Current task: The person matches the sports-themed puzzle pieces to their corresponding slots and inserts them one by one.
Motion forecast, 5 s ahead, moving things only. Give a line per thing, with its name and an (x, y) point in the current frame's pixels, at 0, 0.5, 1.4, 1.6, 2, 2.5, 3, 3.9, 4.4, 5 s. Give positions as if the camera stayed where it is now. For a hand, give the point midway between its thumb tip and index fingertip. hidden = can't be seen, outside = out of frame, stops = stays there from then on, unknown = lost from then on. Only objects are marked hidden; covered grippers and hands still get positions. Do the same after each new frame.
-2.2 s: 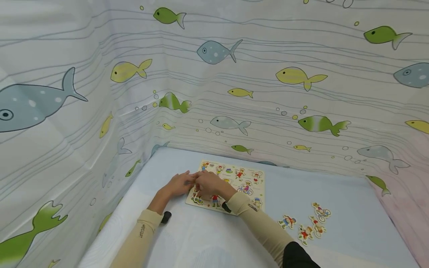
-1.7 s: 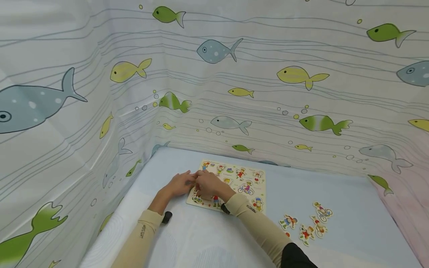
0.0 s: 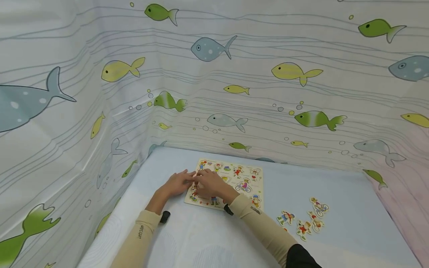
right hand: (191, 190) (198, 189) (227, 190) (232, 188) (243, 188) (261, 189) (276, 191) (294, 196) (305, 202) (312, 208)

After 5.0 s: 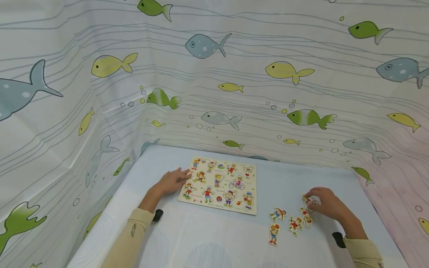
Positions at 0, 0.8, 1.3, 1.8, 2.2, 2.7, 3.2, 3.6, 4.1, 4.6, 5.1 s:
cyclist puzzle piece: (311, 203) (311, 202) (311, 202) (311, 202) (306, 199) (299, 196) (293, 196) (289, 193) (283, 192) (276, 190) (266, 189)
right hand: (304, 204) (307, 206) (307, 206) (307, 206) (305, 203) (298, 200) (293, 198) (288, 196) (283, 194) (276, 192) (266, 191)

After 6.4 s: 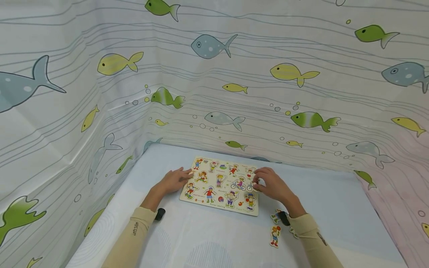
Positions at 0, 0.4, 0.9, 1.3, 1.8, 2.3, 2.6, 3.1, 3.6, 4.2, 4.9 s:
cyclist puzzle piece: (253, 184) (246, 183) (240, 183) stops
right hand: (251, 187) (244, 186) (238, 184) (236, 185) (235, 186) (235, 185) (235, 186) (235, 186) (238, 185) (247, 190) (255, 202)

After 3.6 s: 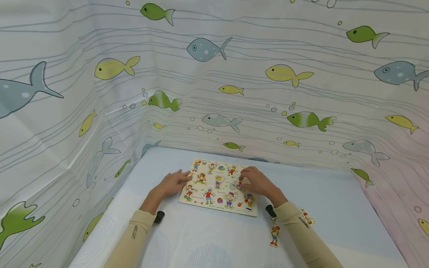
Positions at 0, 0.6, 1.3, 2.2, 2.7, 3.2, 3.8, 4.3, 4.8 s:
roller skater puzzle piece: (276, 216) (276, 216) (276, 216) (276, 216) (276, 216) (277, 216) (277, 215) (274, 214) (269, 207)
right hand: (236, 185) (246, 191) (254, 202) (266, 216) (272, 217) (274, 218) (276, 217) (273, 214) (267, 208)

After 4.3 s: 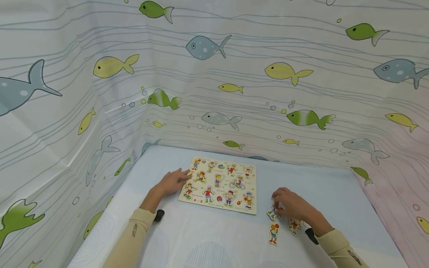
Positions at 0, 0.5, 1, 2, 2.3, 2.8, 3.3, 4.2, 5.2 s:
roller skater puzzle piece: (273, 212) (268, 205) (258, 200) (237, 194) (231, 193) (223, 190) (215, 191) (209, 193) (209, 194)
right hand: (273, 213) (267, 207) (256, 201) (233, 194) (228, 195) (219, 191) (211, 191) (203, 194) (203, 196)

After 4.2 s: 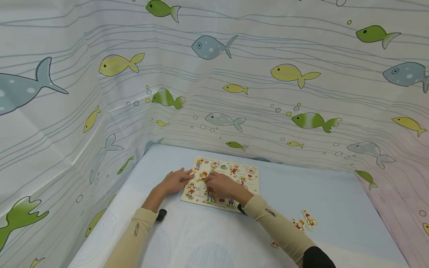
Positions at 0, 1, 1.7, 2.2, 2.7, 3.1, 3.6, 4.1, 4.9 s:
right hand: (205, 195) (205, 196) (206, 194) (212, 197) (224, 198) (233, 202) (246, 208) (262, 215) (288, 222)

